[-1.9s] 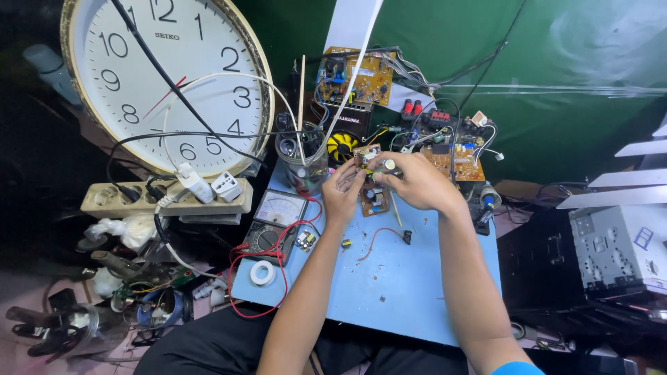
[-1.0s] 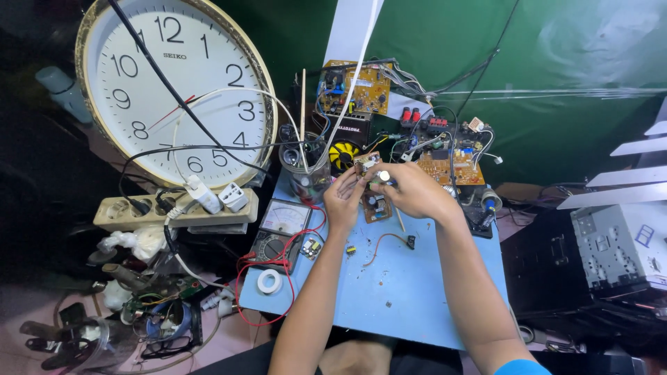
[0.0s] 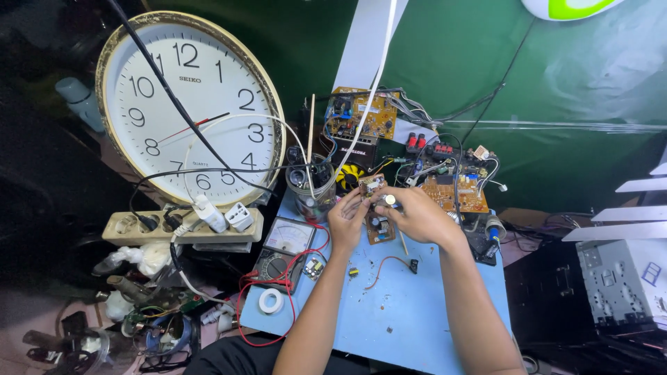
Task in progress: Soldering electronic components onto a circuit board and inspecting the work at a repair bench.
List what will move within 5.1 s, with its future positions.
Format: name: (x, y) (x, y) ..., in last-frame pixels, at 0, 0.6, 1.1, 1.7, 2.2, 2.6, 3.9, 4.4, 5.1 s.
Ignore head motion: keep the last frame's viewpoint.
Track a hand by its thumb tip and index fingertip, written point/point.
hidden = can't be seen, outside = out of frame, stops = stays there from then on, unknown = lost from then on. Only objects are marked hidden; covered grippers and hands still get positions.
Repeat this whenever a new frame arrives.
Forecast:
screwdriver with round silver end cap: (389, 200) (391, 198) (388, 198) (388, 194) (389, 196) (389, 195) (388, 198) (382, 193) (377, 190)

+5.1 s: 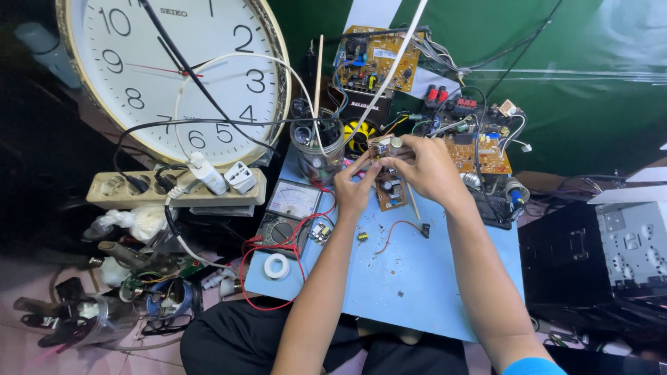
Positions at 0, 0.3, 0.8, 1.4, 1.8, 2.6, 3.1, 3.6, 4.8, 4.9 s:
screwdriver with round silver end cap: (394, 146) (393, 146) (395, 146) (397, 150) (398, 147) (403, 146) (401, 151) (402, 153) (408, 152) (402, 148)

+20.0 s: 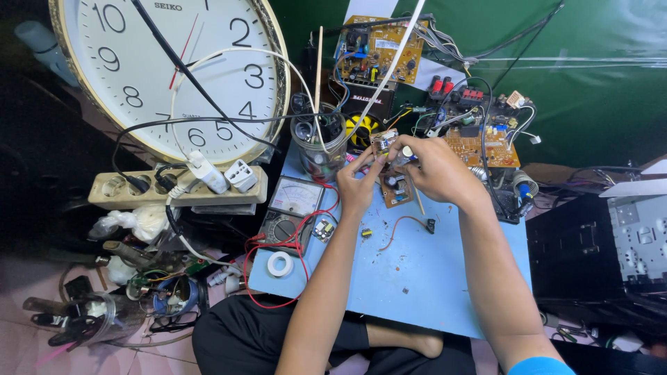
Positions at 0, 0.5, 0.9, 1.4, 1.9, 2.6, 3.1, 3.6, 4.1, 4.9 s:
right hand: (405, 169)/(397, 160) (403, 168)/(396, 158) (403, 169)/(393, 159) (405, 169)/(397, 159) (407, 171)/(399, 161) (406, 172)/(399, 161) (404, 170)/(398, 159) (404, 169)/(395, 157) (401, 171)/(395, 157) (404, 171)/(390, 148)

